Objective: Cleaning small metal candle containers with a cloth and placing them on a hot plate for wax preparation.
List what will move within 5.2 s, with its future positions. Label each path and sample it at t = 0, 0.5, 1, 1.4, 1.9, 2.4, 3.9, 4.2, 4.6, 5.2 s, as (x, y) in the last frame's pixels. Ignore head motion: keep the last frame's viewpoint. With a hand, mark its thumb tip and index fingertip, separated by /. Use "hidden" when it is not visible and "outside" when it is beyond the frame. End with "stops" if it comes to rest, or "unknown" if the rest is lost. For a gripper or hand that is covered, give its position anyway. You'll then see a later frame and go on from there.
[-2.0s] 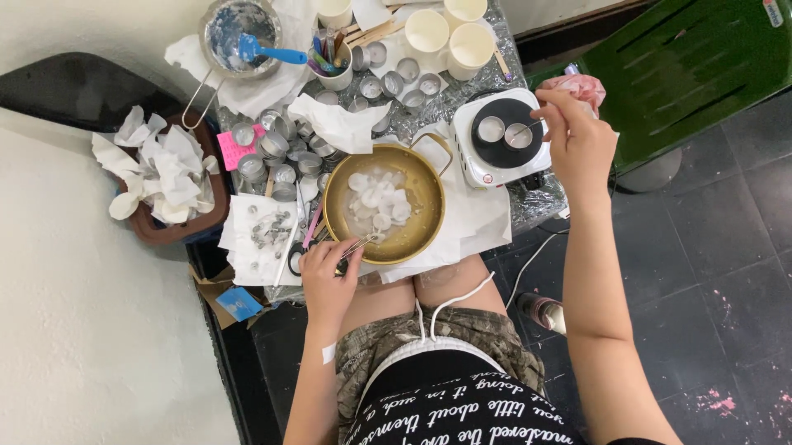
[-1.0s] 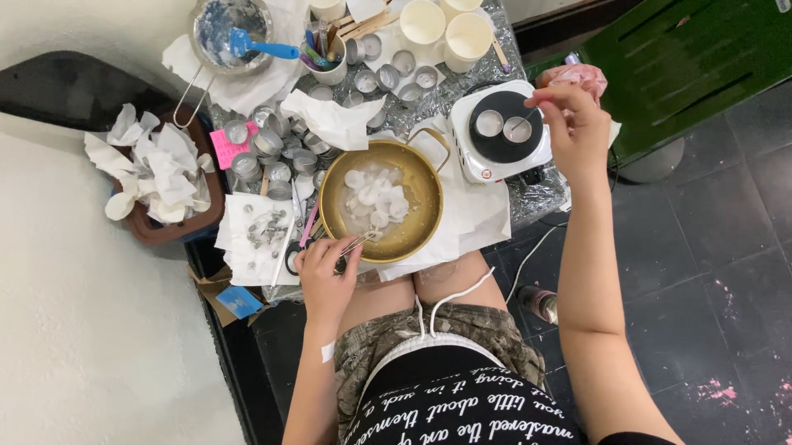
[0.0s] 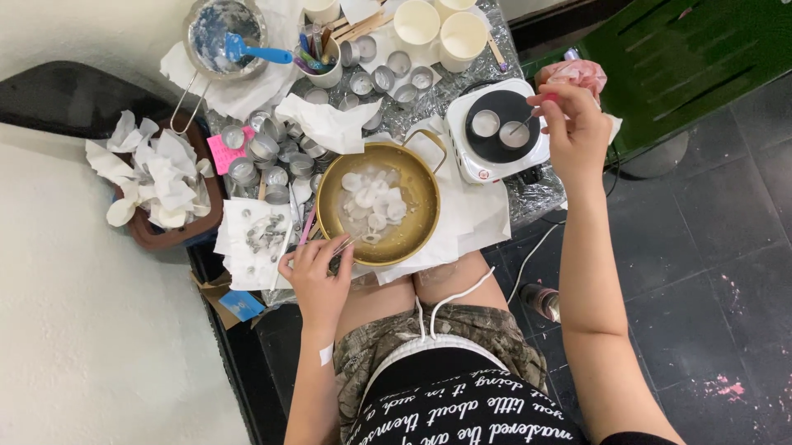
metal tweezers: (342, 246) (490, 151) hidden hidden hidden hidden hidden hidden hidden hidden
pink-handled needle tool: (531, 115) (526, 122) (532, 129) (531, 137) (531, 137) (534, 136) (540, 134) (532, 140) (536, 134) (542, 131)
left hand: (353, 248)/(347, 240) (483, 162)/(483, 150) (478, 159)/(489, 140) (481, 151)/(492, 135) (480, 152)/(489, 139) (482, 151)/(489, 143) (480, 154)/(489, 145) (486, 148)/(490, 146) (485, 149)/(489, 144) (479, 151)/(490, 144)
right hand: (549, 100)/(544, 87) (537, 112)/(542, 104) (544, 115)/(533, 121) (558, 125)/(548, 135) (573, 119)/(558, 128) (574, 114)/(561, 119) (548, 119)/(546, 125) (558, 123)/(545, 121) (548, 130)/(560, 120) (565, 117)/(563, 106)

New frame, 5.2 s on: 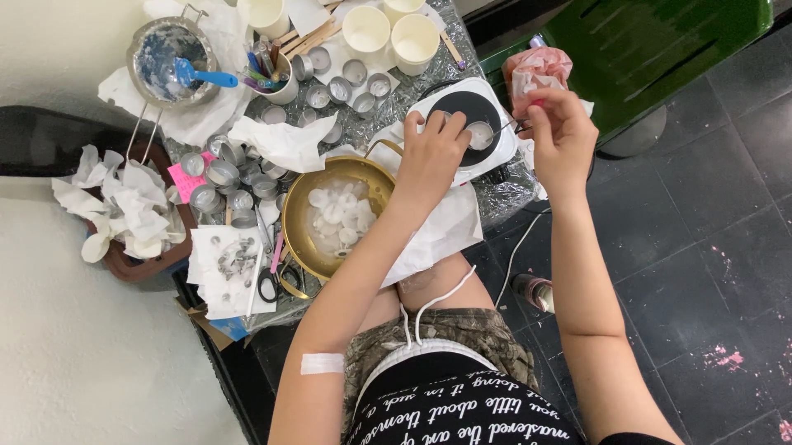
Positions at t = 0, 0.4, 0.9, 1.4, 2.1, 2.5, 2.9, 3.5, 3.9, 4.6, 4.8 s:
metal tweezers: hidden hidden hidden hidden hidden hidden hidden hidden hidden (421, 161) (394, 191)
pink-handled needle tool: (511, 122) (516, 120) (503, 126) (496, 130) (517, 116) (499, 118) (504, 117) (508, 124) (509, 122) (514, 146) (450, 229)
left hand: (450, 149)/(460, 141) (455, 145)/(462, 142) (455, 144)/(462, 141) (454, 144)/(462, 139) (454, 155)/(462, 139) (453, 159)/(459, 140) (452, 157)/(459, 138) (451, 146)/(456, 133) (447, 141)/(455, 131) (423, 171)/(416, 160) (390, 208)/(392, 218)
right hand: (533, 106)/(530, 95) (541, 94)/(551, 93) (516, 113)/(524, 109) (496, 121)/(514, 120) (545, 99)/(552, 92) (507, 108)/(513, 104) (515, 106)/(525, 102) (516, 122)/(523, 114) (521, 114)/(535, 107) (529, 149)/(542, 148) (447, 217)/(460, 220)

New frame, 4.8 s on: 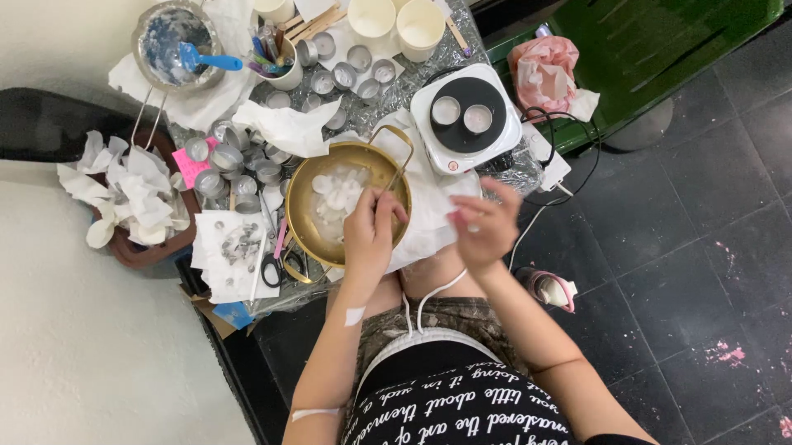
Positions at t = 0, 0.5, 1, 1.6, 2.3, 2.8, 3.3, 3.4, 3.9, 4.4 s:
metal tweezers: (395, 180) (336, 200) (347, 208) (335, 226) (336, 221) (335, 223) stops
pink-handled needle tool: (450, 219) (365, 225) (346, 207) (344, 209) (342, 211) stops
white paper tissue: (288, 126) (288, 126) (288, 126) (297, 132) (496, 178) (483, 146) (514, 155) (529, 158) (490, 139) (465, 153)
left hand: (391, 197)/(393, 208) (366, 217)/(351, 227) (364, 221)/(351, 225) (350, 233)/(335, 235) (354, 227)/(342, 235) (355, 230)/(342, 241) (353, 232)/(337, 238) stops
right hand: (448, 207)/(460, 209) (394, 247)/(417, 221) (429, 229)/(419, 214) (334, 150)/(336, 134) (505, 184)/(507, 170) (491, 159)/(488, 144) (526, 170)/(530, 166) (545, 170)/(548, 166) (490, 150)/(494, 146) (463, 166)/(467, 162)

